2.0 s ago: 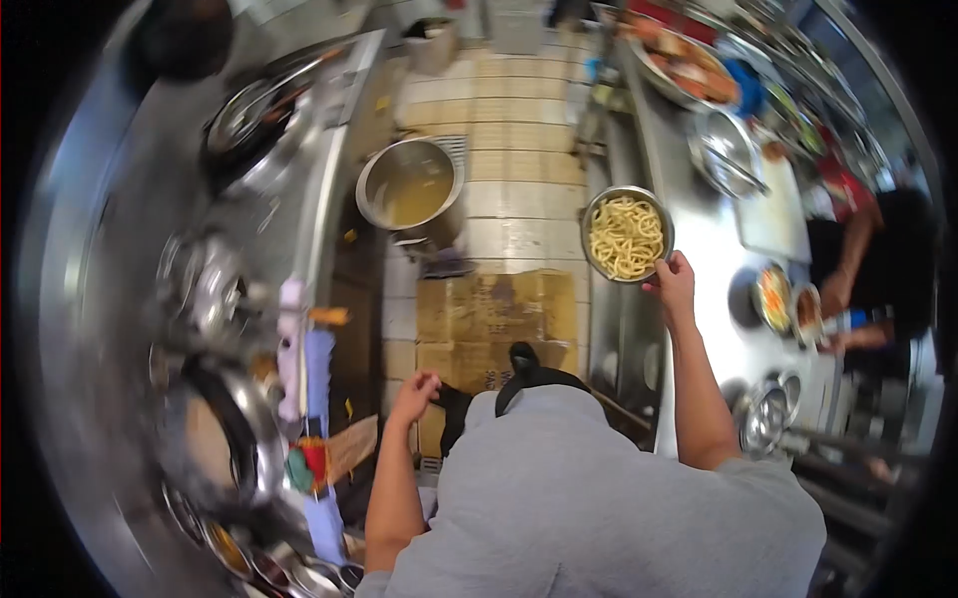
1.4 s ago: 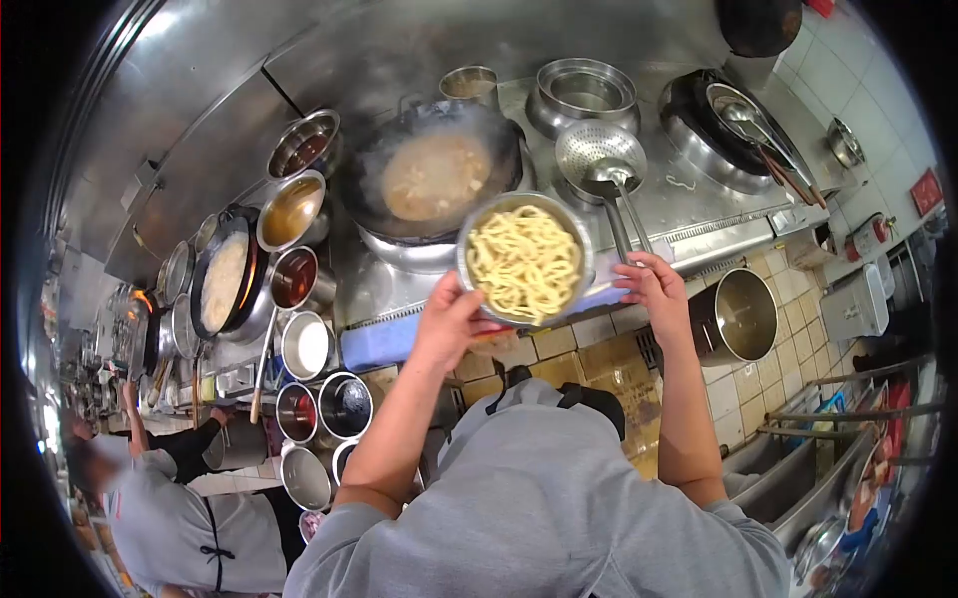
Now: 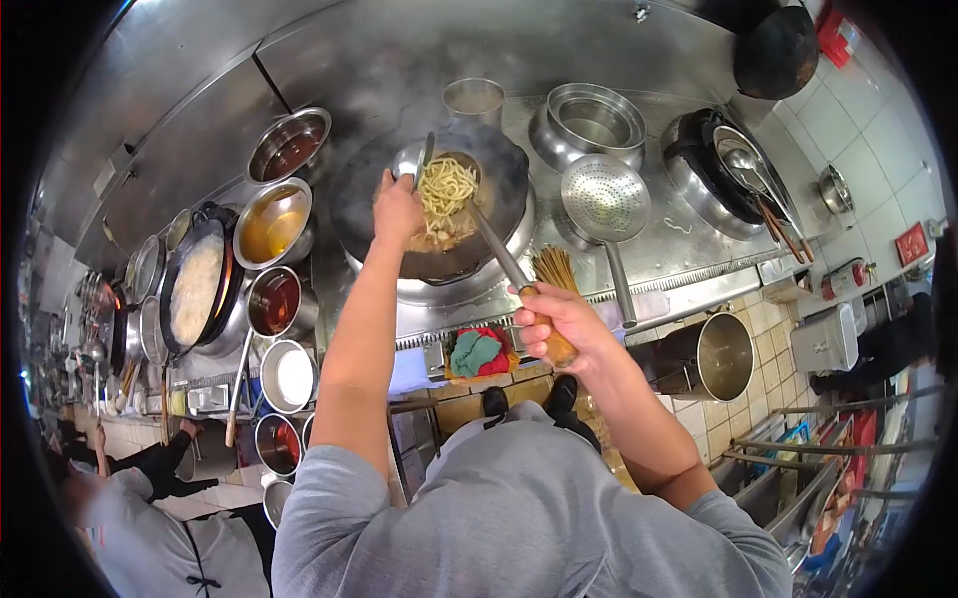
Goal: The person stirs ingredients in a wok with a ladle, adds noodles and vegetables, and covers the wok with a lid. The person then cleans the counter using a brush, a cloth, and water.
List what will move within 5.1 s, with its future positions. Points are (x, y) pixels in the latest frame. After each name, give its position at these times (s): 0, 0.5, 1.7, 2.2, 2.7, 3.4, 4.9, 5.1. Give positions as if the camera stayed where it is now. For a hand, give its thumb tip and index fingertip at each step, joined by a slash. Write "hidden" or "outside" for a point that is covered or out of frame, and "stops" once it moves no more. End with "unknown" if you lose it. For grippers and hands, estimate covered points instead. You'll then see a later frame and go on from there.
steel bowl: (413, 161) (399, 171) (668, 537) outside stops
thick yellow noodles: (446, 185) (437, 204) stops
steel ladle with wooden handle: (497, 247) (497, 236) (630, 290) stops
left hand: (415, 196)/(409, 188) (392, 196)/(388, 187) (665, 523)/(663, 521) (727, 587)/(716, 583) (531, 417)/(532, 414) (535, 376)/(533, 364) (528, 364)/(518, 375) (528, 364)/(518, 376)
right hand: (528, 298)/(517, 292) (523, 306)/(526, 283) (606, 551)/(611, 547) (616, 558)/(613, 553) (636, 522)/(631, 526) (569, 470)/(568, 472) (571, 488)/(566, 491) (574, 488)/(568, 492)

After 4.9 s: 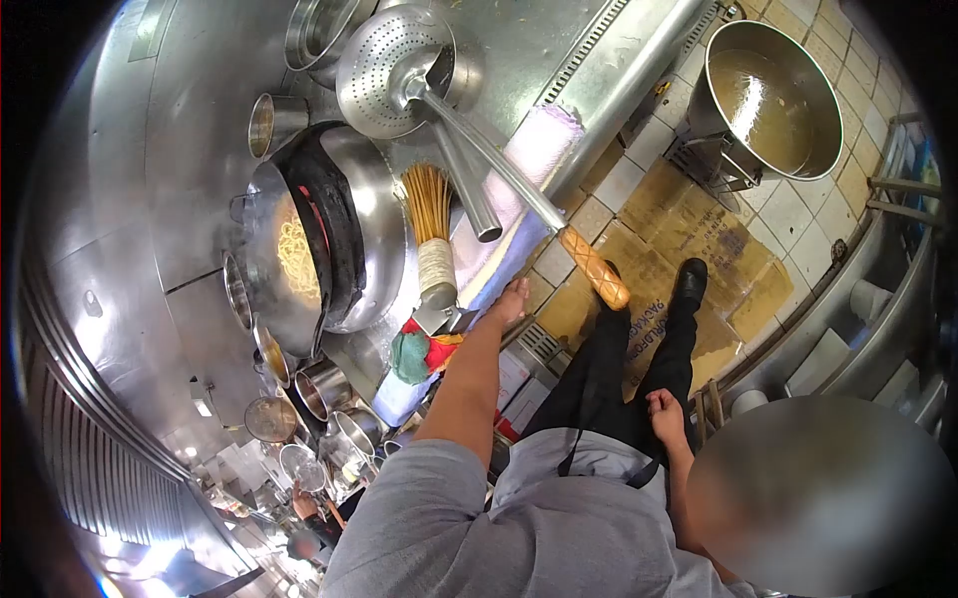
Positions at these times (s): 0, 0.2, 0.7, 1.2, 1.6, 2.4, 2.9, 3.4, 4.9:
steel bowl: (811, 565) (811, 565) (811, 565) (811, 565) (811, 565) (740, 514) (323, 465) (222, 334) (791, 489)
chopped cabbage and carrots: (809, 569) (809, 569) (809, 569) (809, 569) (809, 569) (739, 511) (335, 453) (237, 322) hidden
left hand: (524, 277)/(529, 290) (524, 277)/(528, 294) (522, 283)/(527, 280) (632, 308)/(634, 302) (614, 329)/(615, 325) (620, 545)/(633, 511) (339, 448)/(340, 449) (241, 323)/(240, 322) (786, 456)/(783, 454)
right hand: (652, 396)/(649, 400) (657, 395)/(652, 400) (656, 386)/(652, 392) (719, 468)/(713, 464) (782, 580)/(785, 565) (748, 540)/(754, 528) (523, 517)/(515, 507) (696, 410)/(700, 407) (737, 442)/(729, 439)

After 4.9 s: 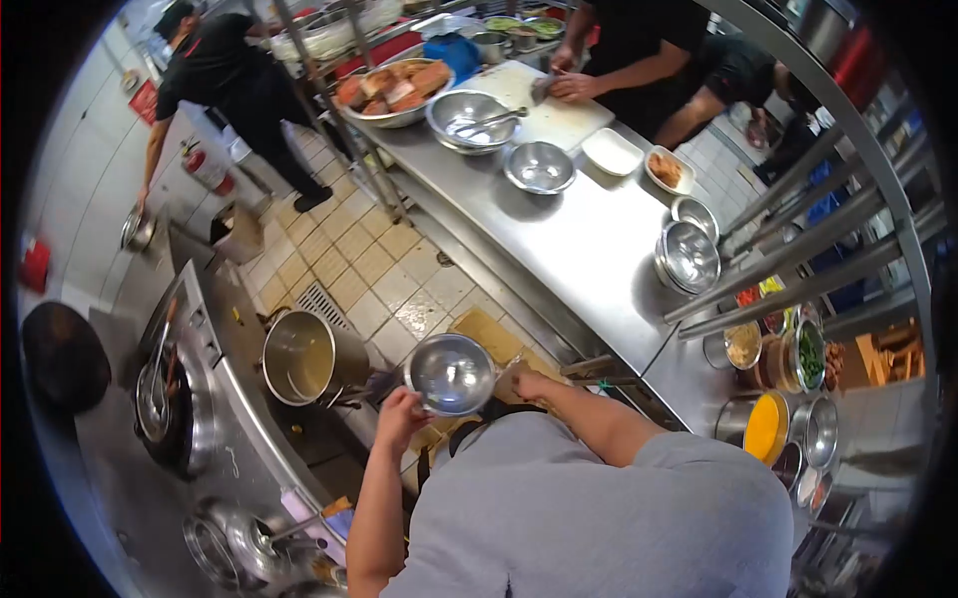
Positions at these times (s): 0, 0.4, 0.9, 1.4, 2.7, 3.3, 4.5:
steel bowl: (449, 374) (550, 293) (604, 214) (604, 214) hidden hidden hidden
left hand: (418, 394)/(417, 397) (521, 295)/(521, 303) (450, 428)/(444, 434) (465, 533)/(470, 533) (578, 543)/(598, 550) (597, 547)/(609, 545) outside
right hand: (511, 387)/(517, 391) (582, 404)/(586, 407) (544, 385)/(549, 388) (494, 386)/(498, 386) (469, 459)/(465, 461) (467, 451)/(463, 457) (396, 428)/(395, 423)

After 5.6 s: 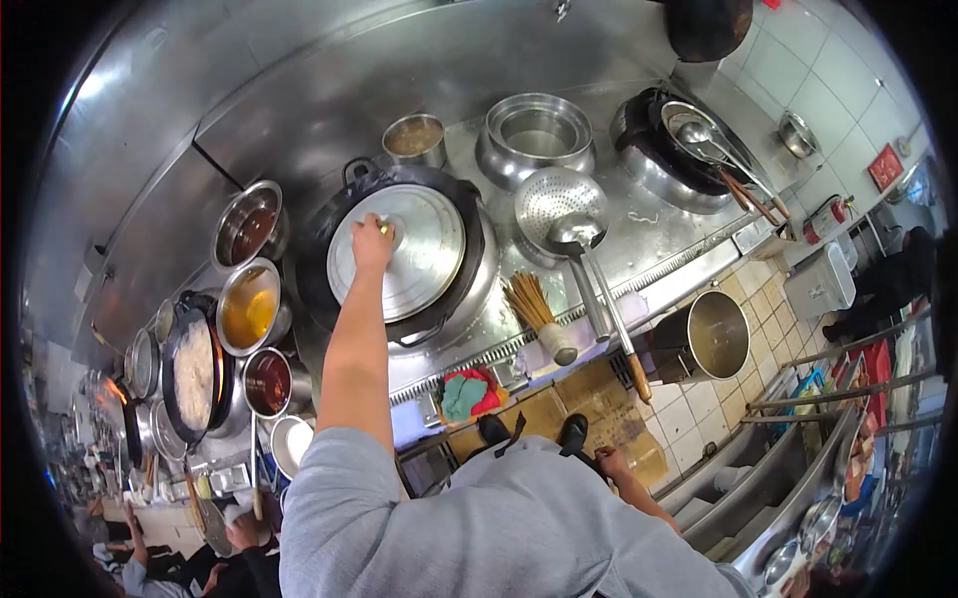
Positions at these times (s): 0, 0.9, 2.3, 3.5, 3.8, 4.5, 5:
steel ladle with wooden handle: (603, 292) (603, 292) (609, 216) (656, 212) (653, 225) (612, 201) (562, 129)
perforated steel skimmer: (561, 211) (561, 211) (561, 211) (585, 189) (609, 200) (566, 199) (569, 213)
left hand: (390, 227)/(377, 219) (559, 483)/(553, 479) (549, 517)/(537, 516) (669, 233)/(672, 237) (677, 250)/(673, 254) (642, 276)/(637, 275) (601, 378)/(610, 376)
right hand: (595, 453)/(594, 452) (655, 428)/(656, 427) (671, 281)/(660, 281) (724, 251)/(714, 242) (721, 269)/(707, 264) (676, 243)/(671, 216) (589, 112)/(595, 113)

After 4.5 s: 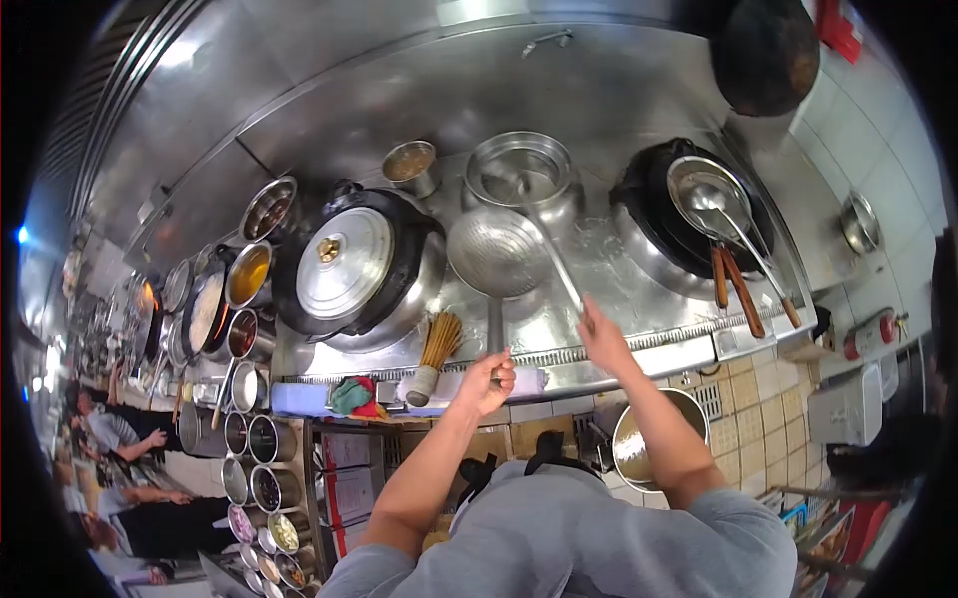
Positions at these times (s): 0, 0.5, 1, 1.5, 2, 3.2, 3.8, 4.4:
steel ladle with wooden handle: (557, 262) (523, 176) (517, 123) (543, 177) (567, 166) (534, 193) (488, 115) (534, 197)
left hand: (504, 353)/(506, 349) (459, 433)/(479, 437) (384, 496)/(389, 499) (386, 461)/(391, 462) (404, 457)/(407, 459) (409, 498)/(417, 507) (389, 486)/(391, 486) (376, 481)/(377, 481)
right hand: (581, 327)/(588, 295) (508, 164)/(513, 166) (484, 166)/(484, 170) (519, 150)/(523, 154) (543, 203)/(544, 204) (506, 207)/(506, 207) (456, 118)/(457, 121) (521, 199)/(524, 200)

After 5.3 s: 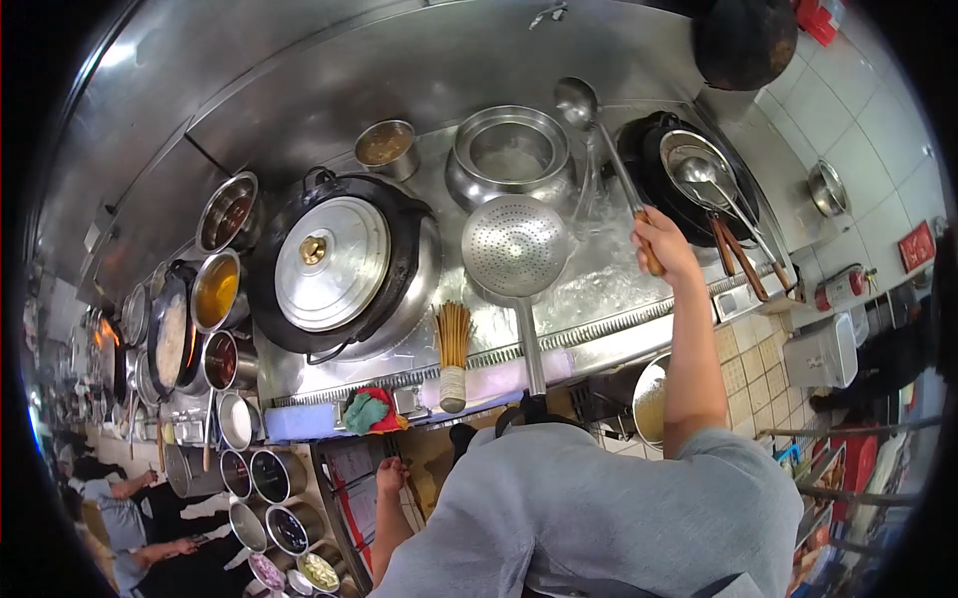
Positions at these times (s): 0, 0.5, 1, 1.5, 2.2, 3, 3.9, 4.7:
steel ladle with wooden handle: (614, 161) (508, 170) (451, 122) (497, 148) (424, 156) (372, 144) (450, 136) (257, 173)
left hand: (398, 459)/(399, 459) (441, 514)/(445, 516) (410, 517)/(411, 517) (406, 513)/(408, 512) (400, 511)/(404, 510) (389, 525)/(393, 526) (382, 511)/(385, 509) (383, 528)/(387, 527)
right hand: (636, 225)/(637, 223) (532, 165)/(540, 168) (435, 129)/(438, 129) (505, 189)/(508, 187) (420, 139)/(420, 141) (410, 183)/(412, 178) (474, 135)/(480, 136) (272, 169)/(278, 170)

